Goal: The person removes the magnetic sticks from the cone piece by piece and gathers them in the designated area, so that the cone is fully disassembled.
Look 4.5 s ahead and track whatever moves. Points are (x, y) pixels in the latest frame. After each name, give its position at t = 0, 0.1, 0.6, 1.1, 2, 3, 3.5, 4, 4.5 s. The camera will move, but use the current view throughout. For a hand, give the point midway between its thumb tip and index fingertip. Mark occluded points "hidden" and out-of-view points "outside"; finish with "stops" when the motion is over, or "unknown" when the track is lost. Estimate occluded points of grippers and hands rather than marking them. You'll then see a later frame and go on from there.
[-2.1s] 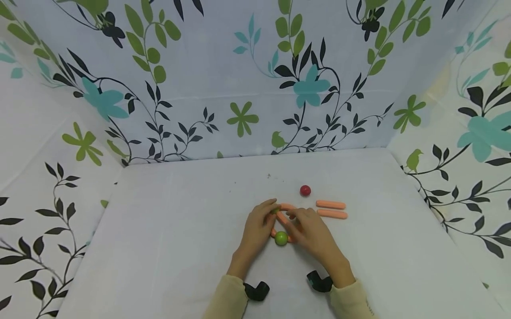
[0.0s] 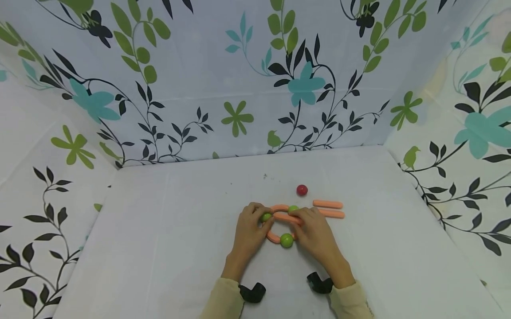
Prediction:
straight orange stick: (287, 218) (288, 218) (303, 209) (332, 201) (336, 194) (330, 195) stops
curved orange stick: (295, 234) (295, 234) (295, 234) (295, 234) (295, 234) (295, 234) (295, 234) (297, 224) (296, 219)
right hand: (286, 219) (286, 219) (303, 210) (329, 201) (333, 194) (327, 194) (327, 195) (328, 194) (323, 189)

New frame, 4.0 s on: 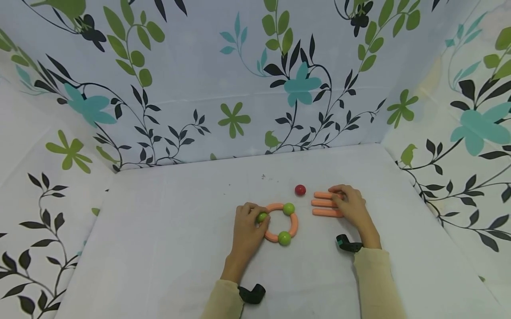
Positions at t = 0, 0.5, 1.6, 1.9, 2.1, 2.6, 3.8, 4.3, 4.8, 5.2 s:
green ball: (262, 217) (261, 217) (259, 237) (263, 238) (263, 240) (263, 246) (263, 248) (263, 248) (261, 246) (259, 245)
green ball: (288, 209) (284, 205) (274, 212) (273, 212) (273, 213) (269, 215) (268, 216) (268, 216) (266, 214) (264, 213)
curved orange stick: (274, 206) (270, 205) (263, 218) (263, 219) (262, 221) (260, 224) (258, 226) (258, 226) (257, 224) (256, 222)
curved orange stick: (295, 225) (293, 220) (286, 223) (285, 222) (284, 222) (281, 220) (280, 219) (281, 218) (283, 217) (285, 215)
curved orange stick: (270, 237) (272, 235) (277, 246) (277, 247) (277, 248) (280, 250) (281, 251) (281, 252) (278, 251) (277, 250)
left hand: (265, 215) (262, 215) (261, 230) (259, 220) (261, 215) (266, 214) (265, 215) (265, 215) (263, 214) (261, 212)
right hand: (326, 193) (321, 189) (278, 213) (275, 213) (273, 213) (271, 215) (269, 217) (271, 216) (273, 214) (274, 212)

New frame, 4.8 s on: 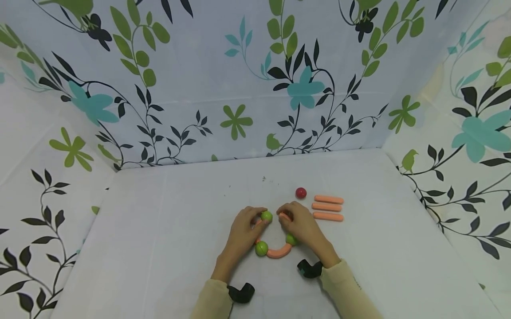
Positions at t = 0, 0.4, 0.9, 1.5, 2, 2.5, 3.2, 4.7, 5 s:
curved orange stick: (285, 219) (286, 218) (287, 219) (286, 220) (288, 220) (290, 221) (290, 231) (325, 233) (327, 230)
left hand: (264, 215) (262, 214) (258, 211) (268, 223) (281, 241) stops
right hand: (274, 216) (275, 214) (277, 218) (286, 229) (285, 233) (284, 236) (285, 235) (316, 232) (318, 229)

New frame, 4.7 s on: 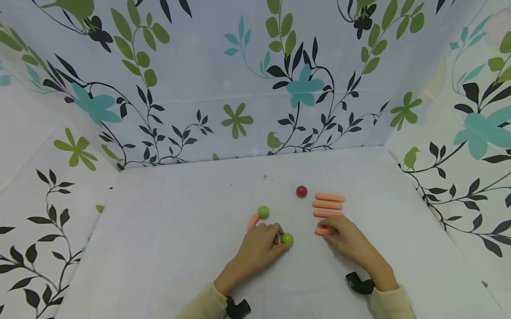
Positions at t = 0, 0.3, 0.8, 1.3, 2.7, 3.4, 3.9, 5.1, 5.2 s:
green ball: (287, 239) (287, 241) (287, 241) (287, 241) (288, 237) (289, 237) (290, 236) (330, 239) (331, 238)
left hand: (281, 241) (282, 242) (273, 250) stops
right hand: (316, 230) (318, 227) (320, 226) (303, 234) (281, 238) (283, 236) (284, 235) (324, 238) (326, 237)

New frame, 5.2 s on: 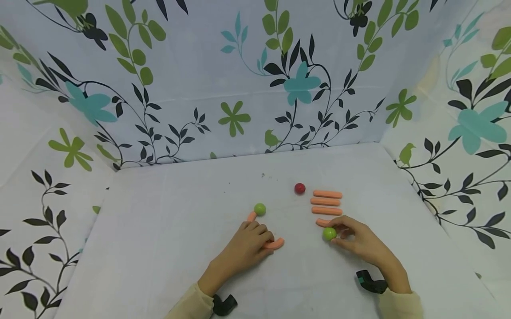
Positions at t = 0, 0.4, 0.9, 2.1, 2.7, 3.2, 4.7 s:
green ball: (259, 209) (259, 209) (259, 209) (260, 209) (266, 208) (268, 208) (279, 213)
green ball: (330, 234) (329, 230) (328, 224) stops
curved orange stick: (252, 216) (252, 216) (252, 216) (251, 217) (255, 215) (256, 214) (264, 212)
curved orange stick: (274, 245) (274, 245) (273, 244) (270, 248) (268, 251) (266, 251) (250, 244)
left hand: (269, 246) (268, 247) (268, 246) (265, 248) (261, 248) (257, 247) (252, 224)
right hand: (324, 234) (326, 229) (325, 224) (329, 219) (304, 218) (275, 218) (270, 212)

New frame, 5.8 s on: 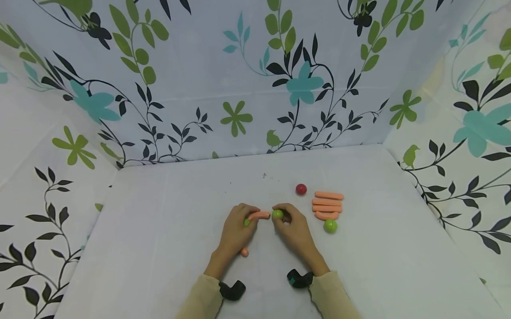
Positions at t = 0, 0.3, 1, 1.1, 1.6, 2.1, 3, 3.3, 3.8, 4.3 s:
green ball: (277, 215) (277, 213) (286, 200) stops
left hand: (255, 214) (255, 214) (255, 214) (255, 214) (255, 214) (255, 217) (244, 221) stops
right hand: (269, 213) (270, 212) (281, 199) (282, 199) (282, 198) (282, 199) (278, 199) (265, 206) (256, 217) (256, 219)

